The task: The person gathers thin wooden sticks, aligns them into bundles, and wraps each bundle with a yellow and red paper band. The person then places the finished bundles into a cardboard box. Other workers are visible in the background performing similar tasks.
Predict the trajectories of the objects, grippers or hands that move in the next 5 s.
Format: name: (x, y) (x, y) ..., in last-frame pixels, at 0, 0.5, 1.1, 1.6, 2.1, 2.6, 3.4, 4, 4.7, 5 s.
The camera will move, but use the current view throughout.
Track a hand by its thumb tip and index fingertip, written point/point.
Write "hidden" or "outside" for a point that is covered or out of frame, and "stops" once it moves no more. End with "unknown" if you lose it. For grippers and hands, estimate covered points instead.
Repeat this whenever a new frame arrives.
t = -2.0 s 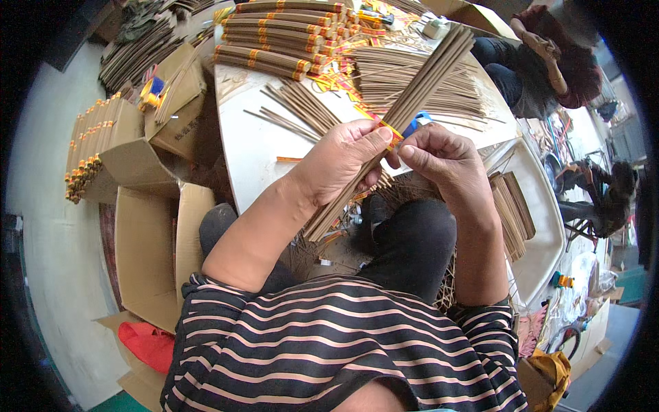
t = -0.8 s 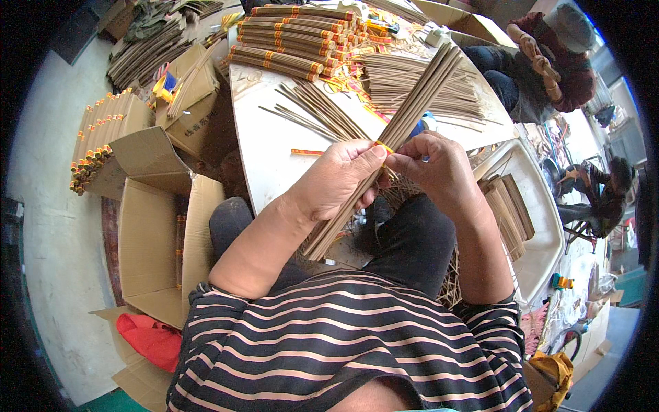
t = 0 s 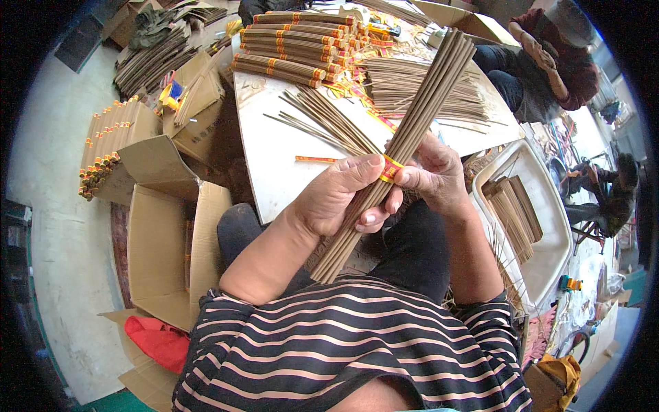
bundle of thin wooden sticks: (391, 167) (391, 155) (390, 157) (392, 157) (348, 127) (283, 139) (243, 154) (245, 166) (323, 109) (263, 141)
yellow and red paper band: (390, 169) (390, 159) (391, 155) (388, 165) (347, 130) (285, 144) (242, 154) (248, 168) stops
left hand: (373, 152)/(405, 171) (371, 142)/(417, 157) (380, 147)/(398, 165) (361, 130)/(406, 153) (346, 135)/(361, 140) (273, 110)/(285, 113) (225, 106)/(252, 108) (207, 98)/(223, 102) (263, 167)/(288, 168) (223, 121)/(204, 94)
right hand: (395, 178)/(390, 147) (399, 160)/(385, 142) (387, 159)/(377, 144) (390, 142)/(378, 145) (342, 212)/(329, 198) (290, 204)/(293, 183) (261, 207)/(276, 208) (270, 226)/(280, 222) (288, 107)/(303, 113) (235, 159)/(246, 148)

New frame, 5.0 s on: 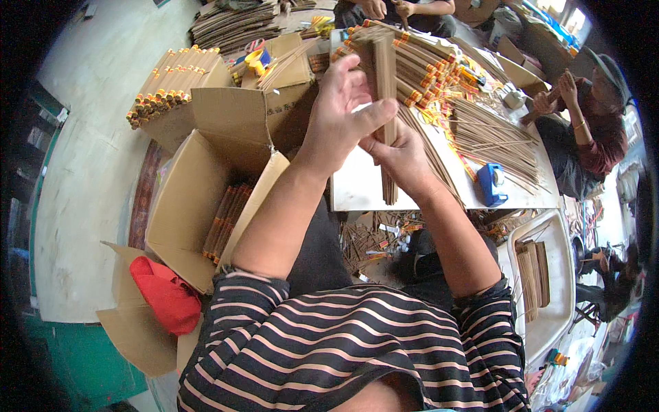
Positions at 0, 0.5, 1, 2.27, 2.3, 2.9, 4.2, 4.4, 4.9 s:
bundle of thin wooden sticks: (386, 134) (360, 141) (376, 152) (386, 194) (386, 194) (379, 147) (370, 154) (371, 156) (373, 160)
left hand: (391, 100)/(366, 68) (368, 64)/(357, 65) (372, 71)/(365, 72) (398, 72)/(386, 81) (401, 73)/(389, 81) (424, 77)/(410, 65) (406, 110)/(391, 107) (413, 109)/(394, 110) (407, 101)/(387, 109)
right hand: (356, 138)/(364, 133) (338, 154)/(346, 146) (357, 165)/(371, 165) (355, 189)/(369, 194) (355, 195)/(368, 199) (351, 149)/(357, 142) (344, 155)/(351, 162) (344, 157)/(351, 162) (346, 161)/(348, 151)

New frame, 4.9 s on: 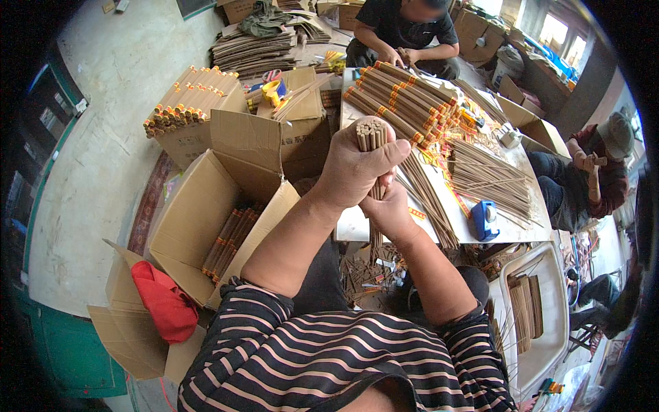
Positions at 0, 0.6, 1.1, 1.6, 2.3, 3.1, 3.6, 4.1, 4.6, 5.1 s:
bundle of thin wooden sticks: (375, 194) (374, 207) (378, 221) (378, 222) (383, 203) (379, 187) (375, 180) (375, 181) (375, 185) (378, 186)
left hand: (406, 144)/(390, 150) (361, 107)/(355, 134) (374, 121)/(363, 138) (388, 134)/(380, 130) (314, 128)/(352, 117) (427, 142)/(404, 148) (415, 136)/(395, 142) (414, 130)/(393, 139) (413, 134)/(395, 142) (424, 147)/(410, 152)
right hand: (351, 194)/(353, 185) (345, 205)/(356, 207) (346, 216)/(353, 216) (347, 208)/(353, 208) (366, 196)/(371, 188) (359, 173)/(365, 155) (354, 169)/(363, 144) (350, 174)/(356, 155) (352, 181)/(358, 161) (359, 172)/(363, 163)

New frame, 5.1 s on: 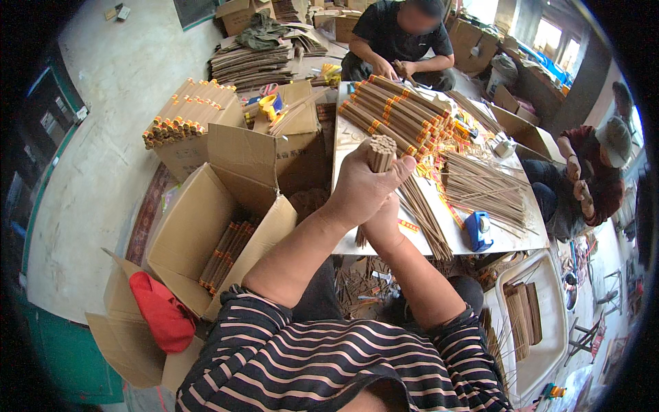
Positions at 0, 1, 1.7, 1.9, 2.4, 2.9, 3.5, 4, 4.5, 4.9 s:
bundle of thin wooden sticks: (370, 201) (336, 315) (335, 327) (338, 321) (333, 300) (330, 298) (335, 309) (344, 309) stops
yellow and red paper band: hidden (324, 324) (313, 339) (313, 334) hidden hidden hidden hidden hidden hidden
yellow and red paper band: (407, 225) (407, 225) (407, 225) (407, 225) (393, 217) (396, 222) (384, 285) (389, 291) (388, 292) (394, 295)
left hand: (413, 162)/(399, 167) (407, 281)/(406, 285) (380, 275)/(384, 302) (380, 279)/(381, 306) (371, 275)/(370, 297) (364, 273)/(363, 294) (372, 275)/(376, 292) (374, 274)/(378, 294) stops
right hand: (351, 187)/(355, 178) (408, 255)/(406, 259) (391, 281)/(380, 273) (389, 285)/(380, 279) (393, 221)/(399, 210) (390, 218)/(394, 213) (391, 287)/(387, 286) (381, 284)/(388, 291) (377, 286)/(389, 292) (379, 289)/(393, 292)

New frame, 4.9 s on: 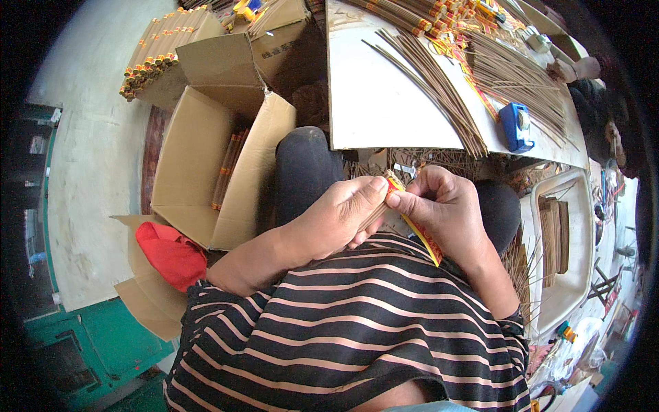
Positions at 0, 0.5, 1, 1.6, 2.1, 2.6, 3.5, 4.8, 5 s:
bundle of thin wooden sticks: (348, 229) (355, 226) (362, 226) (359, 228) (368, 235) (364, 251) (372, 256) (374, 254) (369, 243)
yellow and red paper band: (408, 214) (400, 187) (407, 182) (406, 188) (419, 207) (413, 228) (422, 244) (431, 251) (426, 226)
left hand: (380, 179)/(387, 211) (384, 176)/(392, 210) (397, 186)/(396, 173) (398, 195)/(386, 143) (410, 205)/(410, 183) (423, 227)/(412, 254) (411, 219)/(416, 253) (428, 222)/(427, 250) (420, 209)/(417, 238)
right hand: (391, 199)/(411, 203) (397, 188)/(424, 186) (404, 198)/(408, 201) (407, 204)/(397, 191) (413, 227)/(411, 197) (422, 239)/(414, 222) (427, 244)/(421, 237) (442, 248)/(434, 246) (461, 213)/(438, 183)

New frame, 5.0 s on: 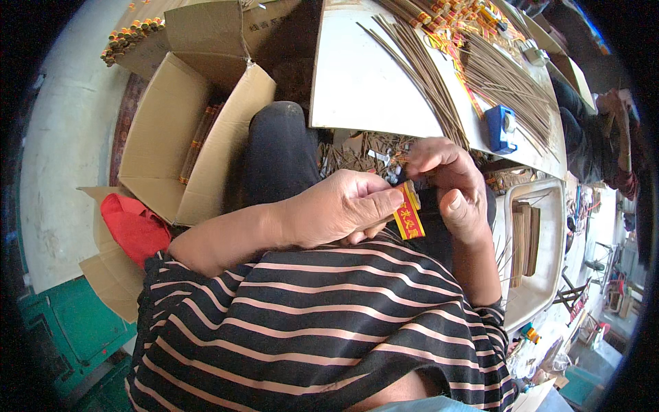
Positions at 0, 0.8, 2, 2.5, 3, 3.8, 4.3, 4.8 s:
bundle of thin wooden sticks: (345, 225) (336, 219) (334, 214) (332, 208) (330, 223) (335, 221) (356, 208) (376, 199)
yellow and red paper band: hidden hidden hidden hidden hidden (316, 229) (332, 227) (347, 222)
yellow and red paper band: (408, 211) (396, 183) (392, 183) (395, 172) (400, 192) (422, 173) (428, 157) (430, 159)
left hand: (402, 194)/(395, 223) (393, 212)/(391, 180) (393, 205)/(393, 190) (387, 169)/(392, 190) (396, 175)/(399, 208) (422, 169)/(418, 197) (426, 150)/(427, 171) (434, 152)/(431, 171)
right hand: (447, 201)/(423, 168) (397, 194)/(404, 197) (391, 199)/(404, 194) (387, 192)/(406, 188) (392, 208)/(396, 169) (406, 194)/(425, 168) (430, 167)/(423, 150) (429, 175)/(433, 150)

